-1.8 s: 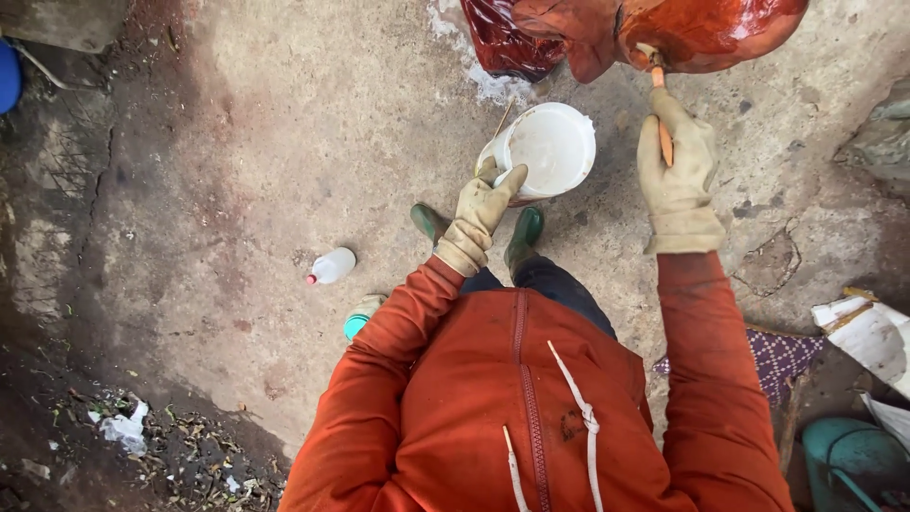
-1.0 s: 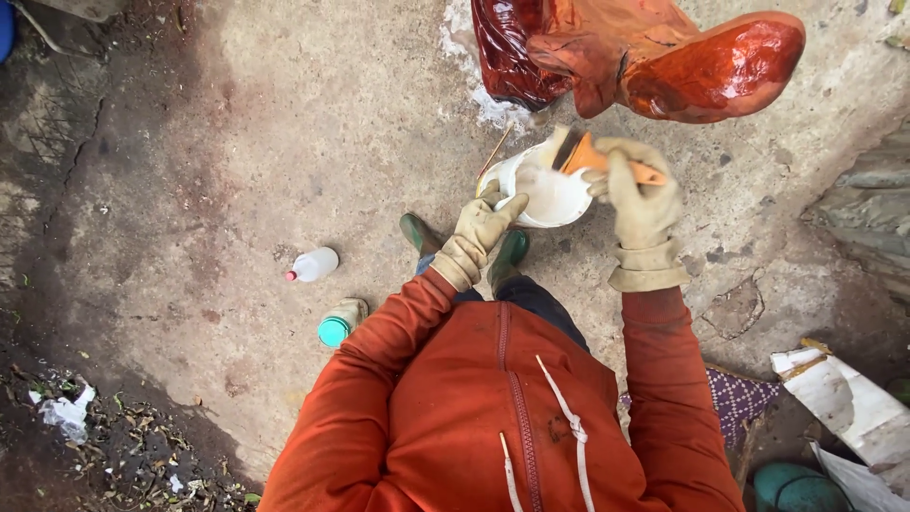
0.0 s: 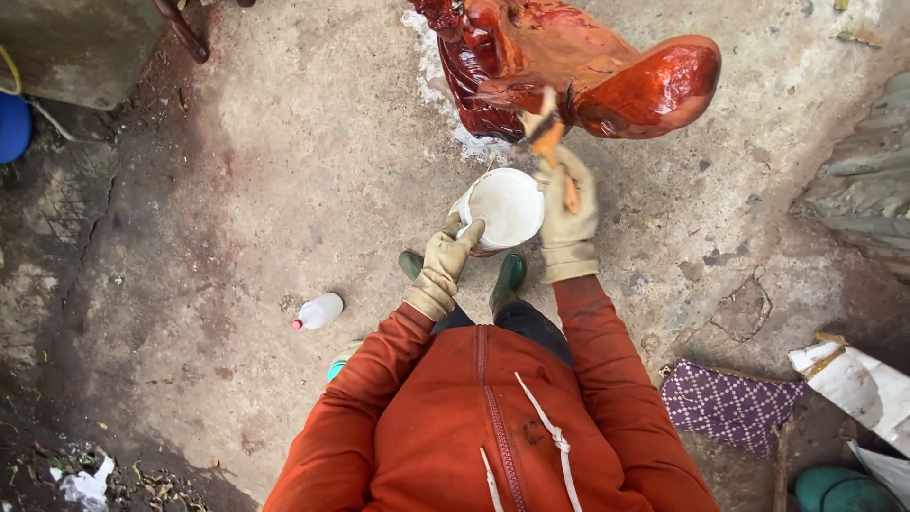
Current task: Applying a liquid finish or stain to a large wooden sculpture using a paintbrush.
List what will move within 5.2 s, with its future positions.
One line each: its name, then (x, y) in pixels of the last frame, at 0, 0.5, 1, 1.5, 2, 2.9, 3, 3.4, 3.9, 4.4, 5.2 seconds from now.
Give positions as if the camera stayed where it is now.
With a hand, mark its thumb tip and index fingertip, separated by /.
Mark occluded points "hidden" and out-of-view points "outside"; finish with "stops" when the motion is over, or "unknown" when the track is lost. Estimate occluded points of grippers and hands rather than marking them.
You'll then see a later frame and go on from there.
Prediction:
white plastic container with handle: (500, 210) (480, 211) (503, 214) (515, 209) (552, 208) (538, 217) (537, 219) (510, 230) (501, 276) (570, 256) (667, 224)
orange-handled paintbrush: (549, 144) (530, 139) (559, 126) (536, 212) (673, 152) (659, 169) (631, 174) (630, 158) (652, 159) (727, 152) (754, 191)
left hand: (484, 220)/(469, 220) (473, 221)/(463, 227) (479, 224)/(470, 226) (514, 224)/(493, 213) (532, 218)/(507, 206) (520, 224)/(507, 224) (516, 228)/(503, 226) (489, 245)/(480, 246) (488, 297)/(477, 296) (561, 279)/(542, 278) (669, 238)/(631, 243)
right hand: (561, 165)/(559, 146) (498, 167)/(495, 149) (561, 132)/(557, 119) (528, 211)/(530, 208) (688, 179)/(681, 158) (652, 198)/(649, 178) (614, 199)/(610, 182) (627, 176)/(631, 178) (642, 175)/(651, 175) (731, 169)/(725, 155) (774, 190)/(756, 183)

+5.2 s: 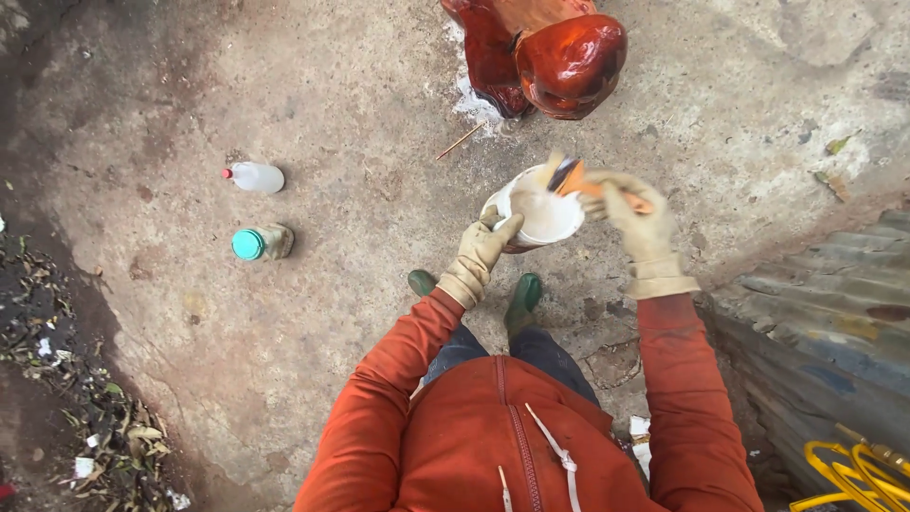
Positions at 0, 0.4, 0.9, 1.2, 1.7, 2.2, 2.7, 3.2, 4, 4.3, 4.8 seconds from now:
white plastic container with handle: (537, 209) (526, 209) (526, 206) (521, 209) (477, 203) (416, 193) (420, 189) (433, 176) (452, 158) (451, 161) (451, 173)
orange-handled paintbrush: (582, 183) (608, 135) (653, 83) (598, 134) (544, 135) (514, 115) (539, 127) (491, 145) (448, 127) (463, 112) (488, 87)
left hand: (528, 217)/(507, 215) (511, 220)/(487, 214) (507, 217)/(498, 216) (504, 217)/(490, 216) (462, 209)/(450, 206) (400, 200)/(394, 200) (399, 196)/(396, 201) (422, 184)/(414, 183) (446, 162)/(443, 165) (445, 166)/(444, 164) (444, 175)/(446, 172)
right hand: (596, 189)/(587, 177) (638, 145)/(631, 135) (682, 98)/(673, 84) (620, 142)/(615, 133) (534, 151)/(535, 137) (480, 128)/(480, 125) (514, 165)/(517, 160) (469, 160)/(476, 157) (438, 143)/(447, 143) (426, 88)/(423, 75) (483, 98)/(492, 98)

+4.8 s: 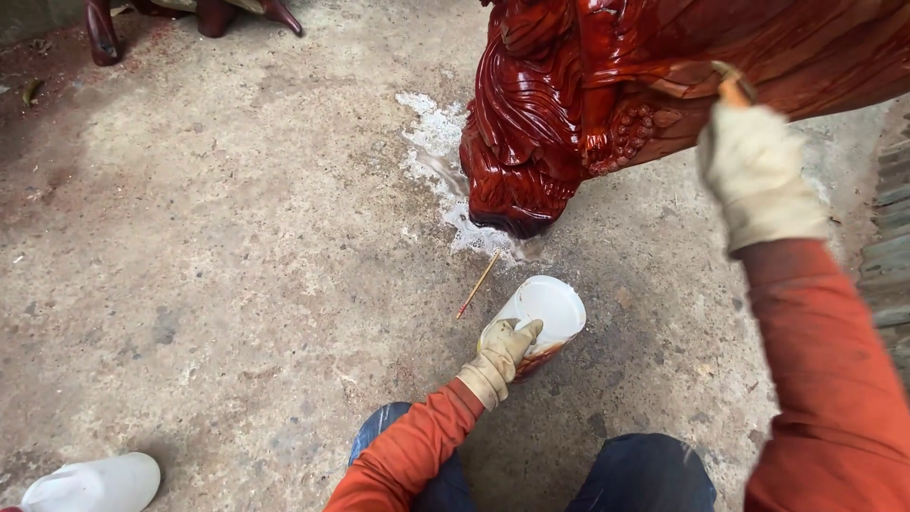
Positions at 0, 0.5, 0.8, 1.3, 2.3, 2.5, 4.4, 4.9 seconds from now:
white plastic container with handle: (539, 319) (541, 312) (539, 312) (524, 300) (514, 295) (526, 294) (530, 305) (533, 308)
orange-handled paintbrush: (734, 92) (753, 88) (763, 85) (681, 164) (550, 289) (541, 294) (765, 91) (648, 106)
left hand: (540, 322)/(518, 324) (543, 314)/(523, 318) (539, 315)/(519, 318) (529, 307)/(502, 309) (531, 304)/(515, 308) (539, 307)/(522, 311) (543, 313)/(511, 308) (543, 314)/(514, 311)
right hand: (725, 115)/(739, 111) (805, 84)/(814, 83) (707, 135)/(710, 133) unknown

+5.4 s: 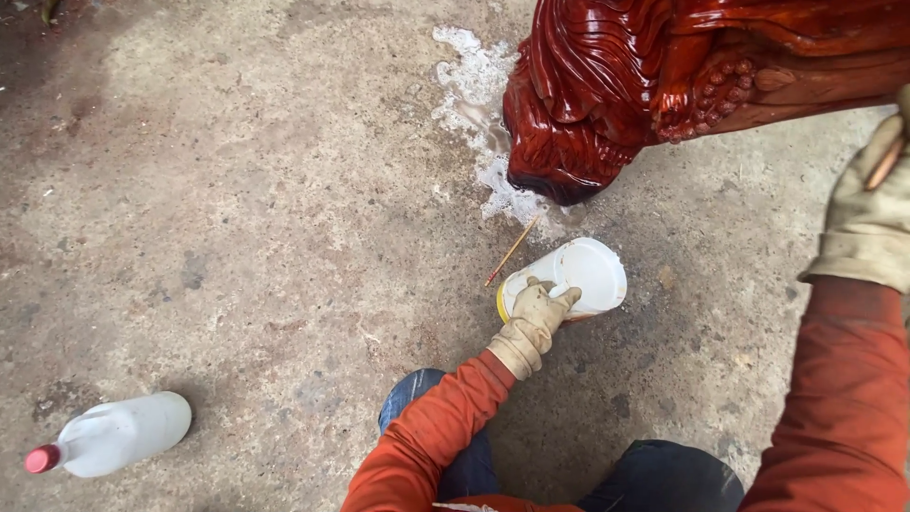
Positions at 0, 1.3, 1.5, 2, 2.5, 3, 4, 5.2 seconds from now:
white plastic container with handle: (570, 282) (574, 284) (575, 284) (568, 286) (560, 286) (563, 288) (547, 270) (554, 269)
orange-handled paintbrush: hidden outside (827, 106) (894, 127) (726, 81) (753, 94) (693, 158) (719, 137)
left hand: (579, 291)/(544, 282) (581, 294)/(548, 285) (579, 292)/(547, 284) (576, 297)/(542, 288) (568, 295)/(536, 291) (570, 297)/(537, 288) (537, 301)/(531, 283) (554, 277)/(524, 275)

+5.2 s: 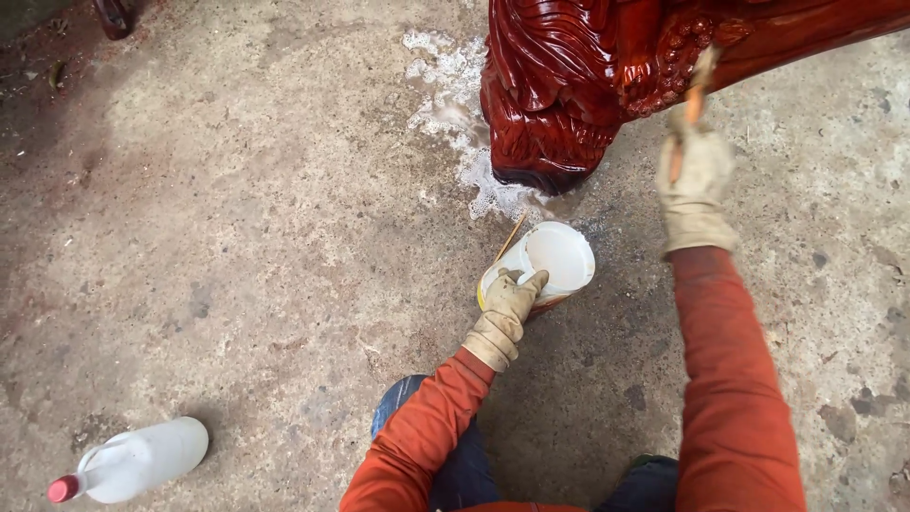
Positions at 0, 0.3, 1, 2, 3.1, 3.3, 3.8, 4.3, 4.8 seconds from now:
white plastic container with handle: (545, 266) (544, 269) (543, 273) (545, 268) (557, 275) (554, 280) (559, 275) (564, 277) (577, 280)
orange-handled paintbrush: (692, 108) (628, 149) (669, 140) (713, 39) (567, 275) (572, 267) (777, 64) outside (834, 107)
left hand: (543, 275)/(516, 275) (535, 272)/(515, 277) (532, 281)/(517, 278) (544, 275)/(518, 274) (555, 277)/(538, 283) (559, 282)/(540, 284) (562, 282)/(534, 277) (564, 285)/(536, 278) (571, 283)/(553, 283)
right hand: (674, 113)/(682, 123) (620, 162)/(617, 149) (686, 151)/(687, 138) (693, 52)/(691, 33) (559, 275)/(556, 273) (568, 259)/(563, 258) (753, 78)/(753, 74) outside (807, 121)/(822, 150)

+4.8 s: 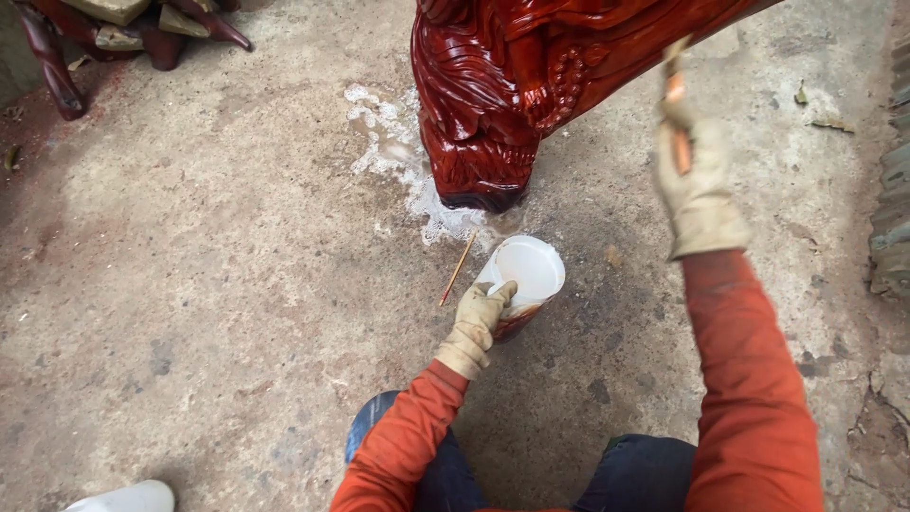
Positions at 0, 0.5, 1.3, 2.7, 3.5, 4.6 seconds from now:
white plastic container with handle: (520, 280) (568, 256) (629, 229) outside outside (817, 276)
orange-handled paintbrush: (675, 100) (558, 267) outside outside outside outside
left hand: (515, 283)/(501, 287) (546, 263)/(538, 273) (644, 256)/(548, 286) outside outside/(889, 290) (885, 297)/(852, 328)
right hand: (661, 113)/(675, 133) (546, 260)/(551, 269) outside outside outside (893, 33)/outside

